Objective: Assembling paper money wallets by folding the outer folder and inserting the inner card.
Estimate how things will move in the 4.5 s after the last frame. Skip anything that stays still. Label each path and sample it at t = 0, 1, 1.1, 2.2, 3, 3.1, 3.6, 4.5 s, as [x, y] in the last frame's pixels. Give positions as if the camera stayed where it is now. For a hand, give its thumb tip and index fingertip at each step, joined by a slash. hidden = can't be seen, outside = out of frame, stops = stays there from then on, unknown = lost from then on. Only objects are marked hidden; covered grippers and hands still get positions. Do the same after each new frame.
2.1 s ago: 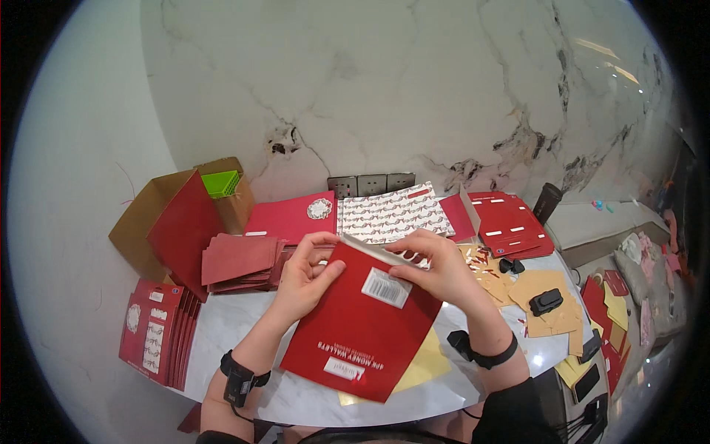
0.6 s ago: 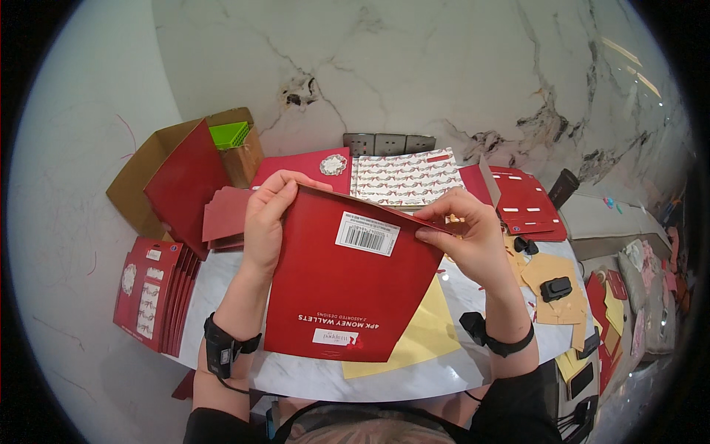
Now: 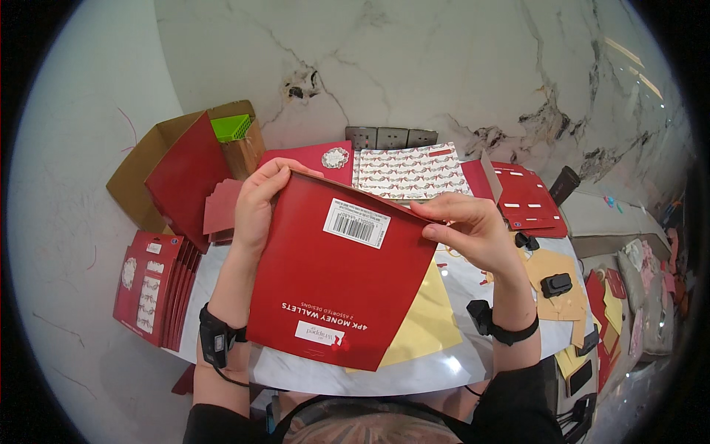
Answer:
red money wallet folder: [338, 272] [353, 286] [352, 288] [331, 291] [336, 292] [350, 291] [398, 310] [408, 324]
left hand: [285, 166]/[303, 171] [349, 223]/[343, 209] [368, 249]/[366, 238] [383, 256]/[361, 237] [358, 219]/[349, 211] [322, 202]/[327, 193] [361, 256]/[367, 266] [368, 271]/[382, 271]
right hand: [426, 232]/[416, 206] [412, 238]/[412, 235] [407, 239]/[408, 237] [389, 252]/[385, 244] [396, 241]/[391, 232] [409, 234]/[404, 226] [426, 232]/[415, 226] [400, 265]/[406, 257]

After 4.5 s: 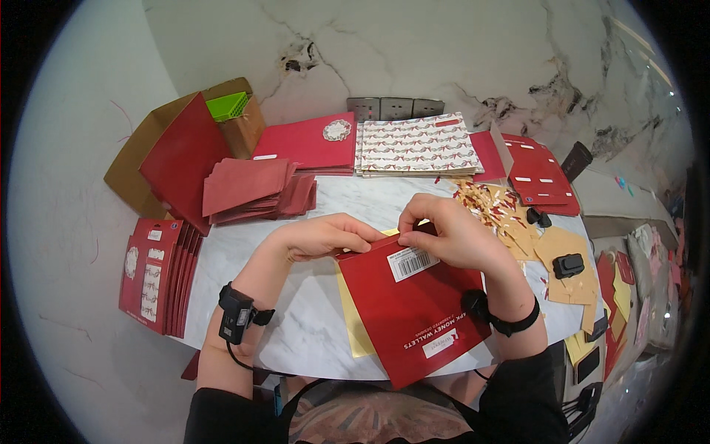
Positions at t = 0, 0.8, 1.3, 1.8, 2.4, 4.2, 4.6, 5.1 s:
red money wallet folder: [415, 304] [425, 301] [440, 279] [422, 250] [404, 241] [398, 253] [395, 251] [383, 265]
left hand: [372, 248]/[387, 247] [367, 253]/[369, 259] [387, 246]/[387, 224] [365, 195]/[362, 175] [375, 234]/[364, 219] [364, 229]/[349, 206] [355, 222]/[339, 213] [336, 197]/[329, 190]
right hand: [406, 241]/[412, 232] [416, 238]/[419, 228] [437, 211]/[443, 205] [436, 188]/[442, 176] [435, 223]/[434, 206] [437, 218]/[437, 194] [441, 213]/[437, 195] [445, 206]/[445, 190]

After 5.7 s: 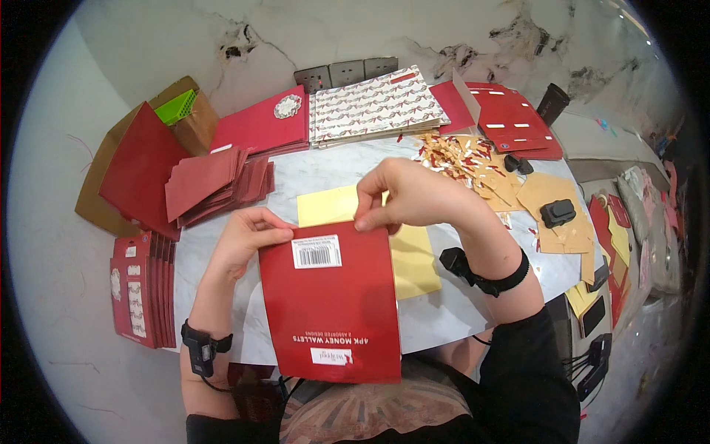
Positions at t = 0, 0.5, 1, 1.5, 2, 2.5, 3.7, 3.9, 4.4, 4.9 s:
red money wallet folder: [331, 302] [345, 315] [341, 312] stops
left hand: [288, 232]/[285, 228] [314, 255]/[316, 250] stops
right hand: [361, 227]/[370, 222] [396, 231]/[393, 226] [458, 182]/[454, 174] [435, 175]/[433, 166] [432, 213]/[412, 199] [397, 217]/[401, 214] [397, 217]/[395, 210] [393, 216]/[392, 212] [398, 226]/[391, 218] [379, 211]/[381, 206]

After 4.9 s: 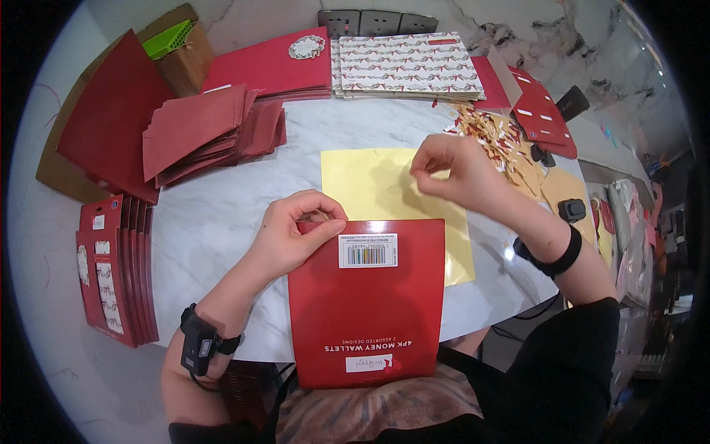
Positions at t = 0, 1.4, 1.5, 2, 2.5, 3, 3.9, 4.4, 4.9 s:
red money wallet folder: [366, 303] [368, 306] [368, 306] [367, 309] [367, 309] [363, 307] [394, 231] [341, 76] [325, 113]
left hand: [340, 225]/[341, 223] [356, 254]/[352, 238] [356, 253]/[352, 239] [354, 248]/[353, 239] [353, 246]/[351, 237] [351, 240]/[349, 232] [243, 151]/[303, 145] [250, 176]/[291, 140] [222, 169]/[254, 137]
right hand: [419, 182]/[421, 176] [401, 245]/[401, 235] [402, 246]/[403, 239] [402, 262]/[397, 248] [377, 245]/[377, 236] [382, 240]/[375, 235] [467, 166]/[453, 145] [447, 127]/[442, 95] [377, 214]/[355, 188]

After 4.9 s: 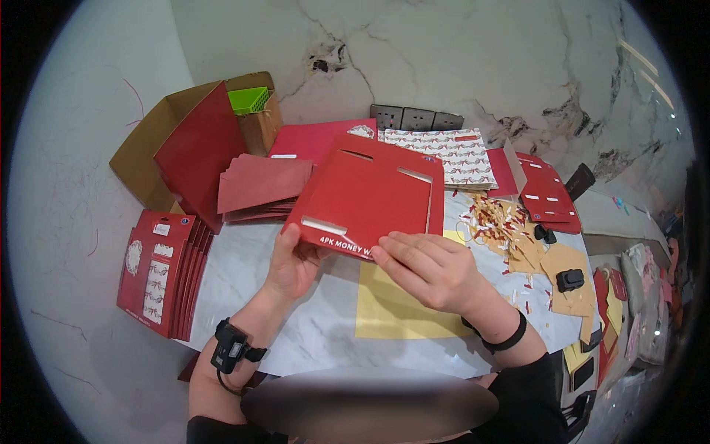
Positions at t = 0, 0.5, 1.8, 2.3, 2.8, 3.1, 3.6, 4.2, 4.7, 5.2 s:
red money wallet folder: [372, 198] [384, 209] [386, 290] [389, 285] [392, 288] [390, 286] [388, 287] [382, 297] [403, 301] [379, 288]
left hand: [294, 222]/[317, 204] [309, 229]/[324, 209] [334, 236]/[335, 211] [377, 304]/[385, 247] [379, 301]/[382, 255] [378, 302]/[382, 256] [369, 291]/[365, 263] [363, 297]/[359, 289] [351, 265]/[345, 245] [350, 263]/[348, 242]
right hand: [398, 269]/[386, 249] [445, 207]/[454, 169] [407, 282]/[395, 276] [403, 277]/[395, 267] [408, 273]/[402, 261] [401, 284]/[402, 244] [389, 295]/[386, 270] [377, 299]/[372, 288] [396, 303]/[394, 301] [405, 302]/[408, 279]

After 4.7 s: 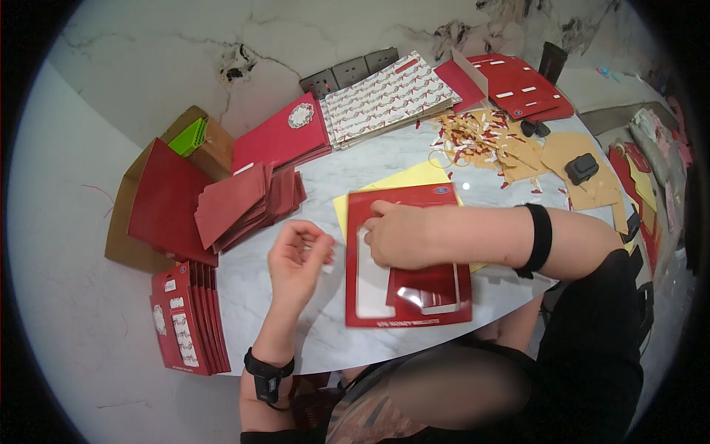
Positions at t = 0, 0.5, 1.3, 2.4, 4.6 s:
red money wallet folder: [406, 258] [373, 255] [377, 243] [369, 242] [373, 278]
left hand: [333, 245]/[320, 227] [336, 241]/[330, 221] [350, 245]/[356, 229] [299, 226]/[342, 215] [369, 292]/[367, 265]
right hand: [399, 263]/[398, 261] [403, 260]/[398, 235] [394, 246]/[373, 214] [385, 250]/[358, 206] [408, 284]/[393, 256]

